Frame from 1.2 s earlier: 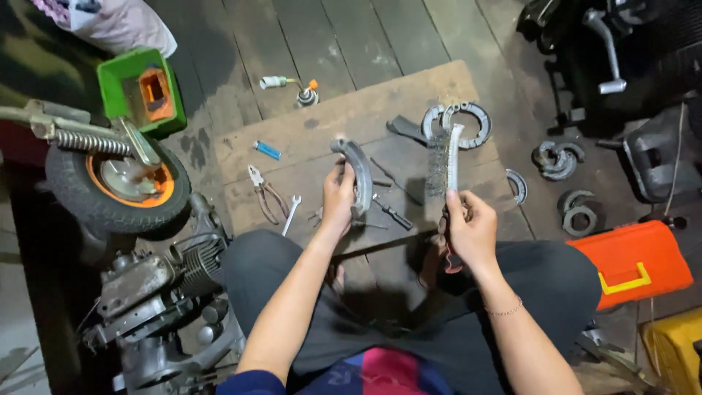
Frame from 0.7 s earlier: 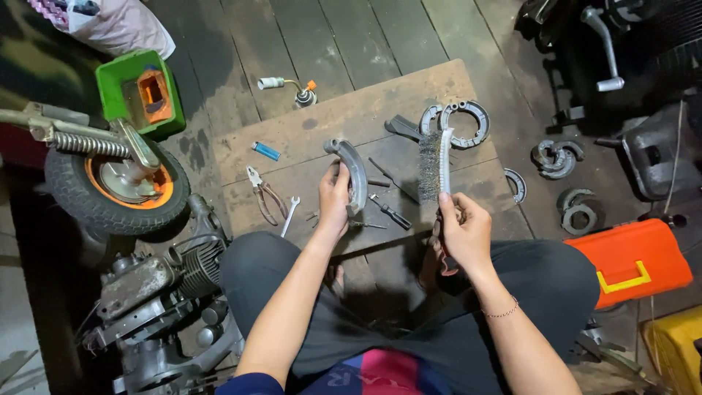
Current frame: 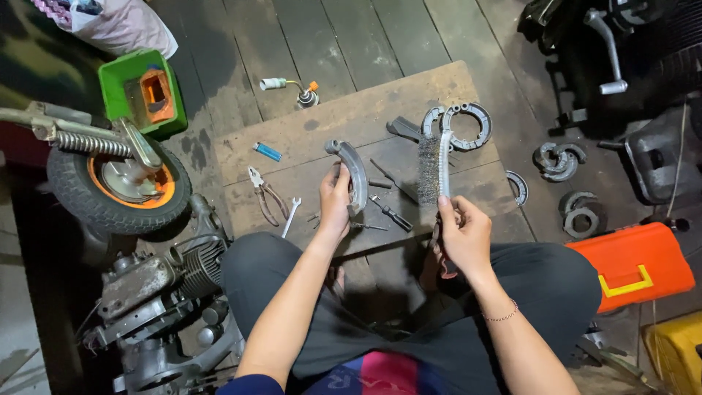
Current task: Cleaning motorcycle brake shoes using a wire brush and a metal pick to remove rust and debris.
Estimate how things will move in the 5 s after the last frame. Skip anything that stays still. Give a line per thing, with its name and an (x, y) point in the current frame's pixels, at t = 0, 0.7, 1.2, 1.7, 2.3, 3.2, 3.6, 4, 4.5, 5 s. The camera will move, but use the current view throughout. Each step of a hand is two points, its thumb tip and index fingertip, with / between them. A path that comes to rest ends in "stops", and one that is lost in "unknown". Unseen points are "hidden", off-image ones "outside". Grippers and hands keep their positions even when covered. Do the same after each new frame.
right hand: (449, 200)/(441, 217) (448, 201)/(440, 218) (446, 202)/(439, 219) (444, 203)/(439, 222) (441, 204)/(438, 223) (436, 204)/(436, 226) stops

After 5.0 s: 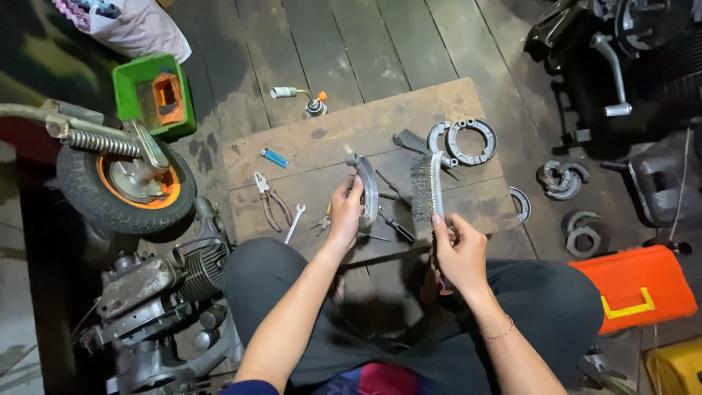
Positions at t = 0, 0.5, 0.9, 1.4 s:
wire brush: (434, 214) (434, 215) (422, 220) (422, 221)
right hand: (437, 220)/(440, 243) (436, 222)/(437, 242) (425, 229)/(429, 246) (425, 228)/(434, 251)

